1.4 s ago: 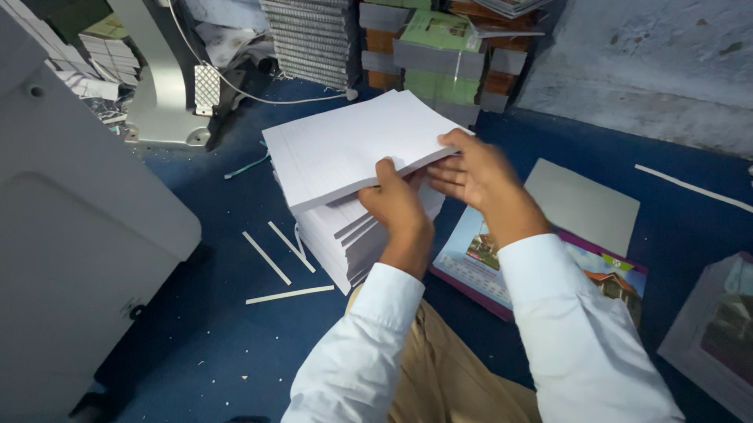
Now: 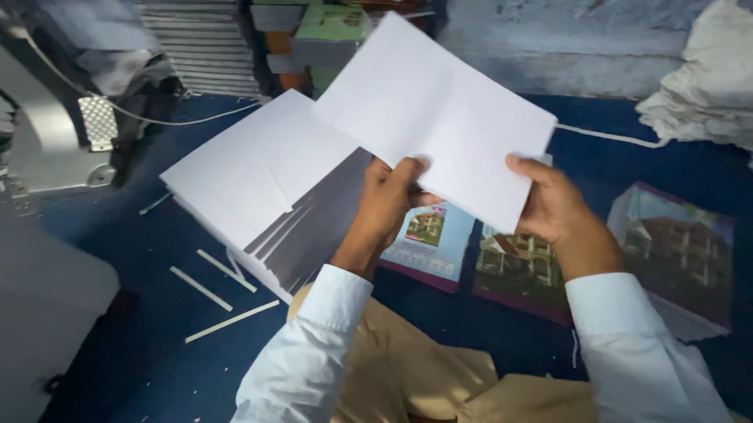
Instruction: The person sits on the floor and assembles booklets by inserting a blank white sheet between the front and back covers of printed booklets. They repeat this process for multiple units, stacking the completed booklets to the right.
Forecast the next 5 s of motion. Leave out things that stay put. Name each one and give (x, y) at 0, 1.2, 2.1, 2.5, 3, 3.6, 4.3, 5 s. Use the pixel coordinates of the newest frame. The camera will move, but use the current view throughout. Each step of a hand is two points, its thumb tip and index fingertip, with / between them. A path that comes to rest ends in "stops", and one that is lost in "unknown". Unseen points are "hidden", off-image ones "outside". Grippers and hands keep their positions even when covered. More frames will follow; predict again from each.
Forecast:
bundle of white lined pages: (438, 123) (464, 224) (453, 240) (448, 238) (442, 240) (443, 241) (443, 241) (445, 249)
front cover with house picture: (524, 264) (524, 264) (524, 264) (524, 264) (524, 264) (528, 253) (535, 232) (527, 212)
left hand: (421, 158)/(429, 155) (441, 235)/(445, 231) (436, 249)/(433, 244) (429, 251)/(426, 246) (427, 253)/(423, 244) (425, 254)/(420, 246) (426, 253)/(414, 244) (432, 259)/(429, 253)
right hand: (513, 159)/(493, 153) (475, 266)/(473, 254) (458, 273)/(458, 265) (458, 272)/(446, 276) (509, 291)/(518, 296) (528, 293)/(548, 301) (570, 264)/(583, 260) (557, 250)/(567, 243)

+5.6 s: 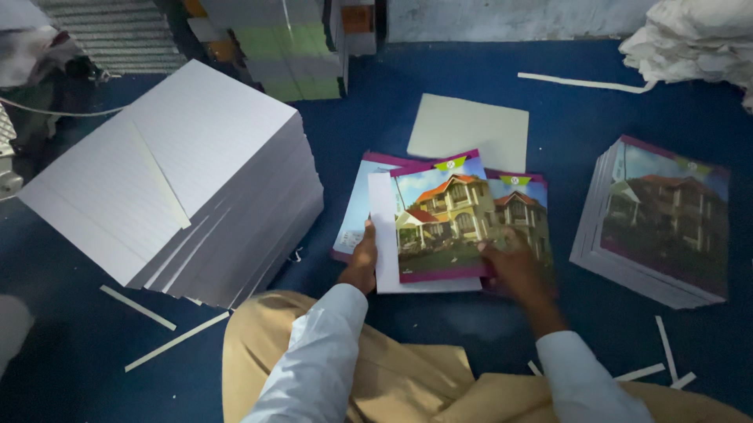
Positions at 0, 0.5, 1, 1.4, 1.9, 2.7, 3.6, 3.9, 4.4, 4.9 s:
front cover with house picture: (444, 220) (428, 226) (424, 230) (423, 230) (422, 230) (422, 229) (444, 223) (462, 221) (476, 219) (508, 206)
light blue back cover with white reverse: (359, 211) (359, 211) (359, 211) (359, 211) (359, 211) (359, 211) (359, 211) (359, 211) (359, 211) (393, 211)
left hand: (368, 221)/(381, 231) (370, 224)/(392, 233) (370, 223)/(394, 230) (369, 223)/(390, 231) (370, 223)/(389, 233) (369, 222)/(386, 238) (414, 241)/(413, 227) (427, 238)/(427, 226) (435, 228)/(436, 228) (432, 259)/(411, 215)
right hand: (483, 246)/(493, 235) (462, 248)/(470, 238) (458, 252)/(468, 245) (457, 252)/(464, 249) (455, 256)/(464, 251) (454, 258)/(473, 258) (473, 245)/(478, 246) (487, 238)/(480, 240) (500, 242)/(501, 235) (530, 231)/(529, 224)

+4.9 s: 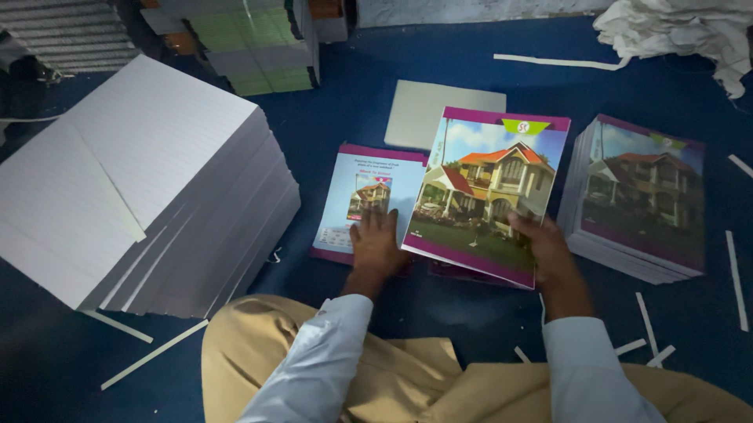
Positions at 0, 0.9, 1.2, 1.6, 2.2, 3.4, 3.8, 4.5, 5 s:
front cover with house picture: (487, 194) (493, 190) (494, 189) (496, 189) (507, 182) (493, 190) (459, 205) (447, 213) (439, 213)
light blue back cover with white reverse: (369, 207) (362, 226) (363, 227) (356, 208) (388, 190) (418, 213) (411, 218) (424, 215) (422, 214)
left hand: (415, 250)/(393, 206) (408, 285)/(385, 233) (407, 271)/(391, 233) (386, 219)/(386, 215) (347, 191)/(357, 172) (386, 228)/(377, 212) (382, 222)/(380, 222) (386, 213)/(391, 208) (392, 210)/(397, 212)
right hand: (511, 216)/(510, 209) (514, 211)/(518, 203) (516, 211)/(518, 200) (519, 212)/(518, 201) (526, 210)/(528, 202) (514, 213)/(515, 208) (486, 222)/(486, 216) (473, 223)/(479, 222) (465, 224)/(466, 222)

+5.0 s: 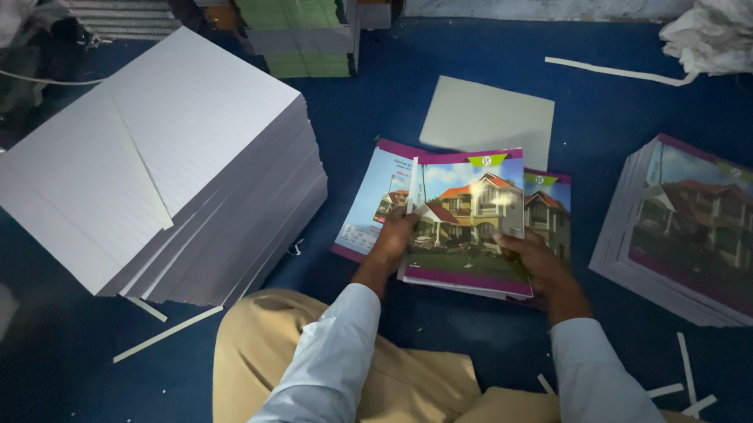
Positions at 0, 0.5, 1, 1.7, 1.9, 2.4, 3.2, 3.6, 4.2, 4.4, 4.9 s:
left hand: (419, 212)/(423, 215) (423, 213)/(425, 209) (423, 218)/(419, 209) (422, 219)/(416, 209) (422, 218)/(421, 211) (425, 218)/(424, 211) (425, 229)/(426, 218) (425, 231)/(423, 216) (420, 236)/(417, 221) (413, 240)/(417, 212) (425, 230)/(409, 217)
right hand: (496, 235)/(496, 233) (492, 235)/(494, 233) (485, 236)/(484, 240) (482, 238)/(516, 220) (480, 237)/(510, 226) (486, 242)/(496, 239) (488, 238)/(504, 237) (514, 171)/(526, 178) (493, 150)/(549, 155) (492, 153)/(553, 161) (490, 154)/(527, 163)

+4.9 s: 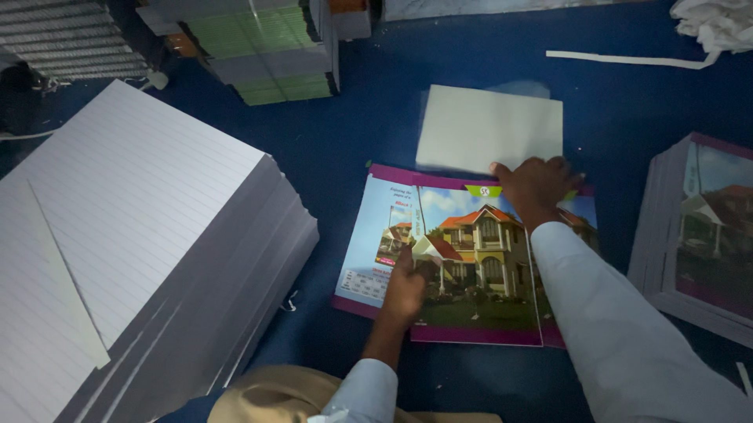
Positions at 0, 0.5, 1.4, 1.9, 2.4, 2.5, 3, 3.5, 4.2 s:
front cover with house picture: (475, 258) (475, 259) (472, 252) (472, 250) (472, 253) (472, 252) (473, 254) (475, 250) (508, 211)
clear plastic sheet: (492, 127) (514, 81) (503, 270) (482, 260) (478, 259) (474, 257) (474, 257) (477, 253) (510, 217)
left hand: (432, 261)/(413, 244) (434, 259)/(428, 245) (423, 256)/(425, 233) (422, 239)/(408, 237) (425, 249)/(424, 243) (421, 249)/(421, 244) (428, 245)/(413, 237) (445, 249)/(435, 229) (448, 232)/(442, 211)
right hand: (495, 166)/(537, 170) (533, 122)/(568, 94) (557, 224)/(546, 218) (538, 237)/(545, 199) (521, 238)/(539, 196) (517, 240)/(536, 201) (508, 244)/(510, 218) (510, 242)/(524, 228) (536, 216)/(547, 187)

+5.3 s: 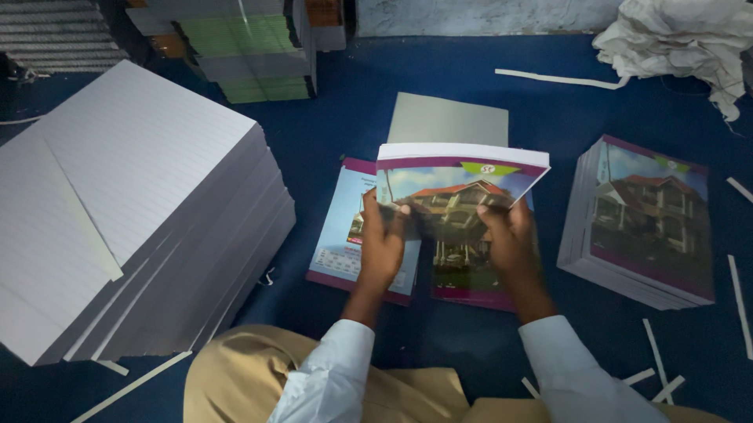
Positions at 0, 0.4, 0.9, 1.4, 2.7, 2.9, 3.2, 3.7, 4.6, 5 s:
front cover with house picture: (459, 211) (459, 211) (460, 211) (460, 211) (460, 209) (459, 200) (450, 205) (454, 208) (437, 200) (463, 204)
clear plastic sheet: (459, 211) (459, 211) (460, 211) (460, 211) (460, 209) (459, 200) (450, 205) (454, 208) (437, 200) (463, 204)
left hand: (405, 205)/(384, 186) (409, 204)/(384, 184) (409, 208)/(383, 180) (411, 208)/(386, 183) (413, 206)/(387, 186) (412, 211)/(393, 195) (426, 219)/(420, 200) (424, 222)/(425, 211) (413, 215)/(414, 202) (346, 188)/(375, 180)
right hand: (481, 208)/(489, 188) (486, 211)/(492, 184) (481, 210)/(489, 187) (475, 209)/(491, 189) (475, 207)/(491, 186) (477, 205)/(495, 182) (485, 189)/(488, 160) (485, 189)/(493, 177) (478, 228)/(480, 211) (510, 229)/(505, 220)

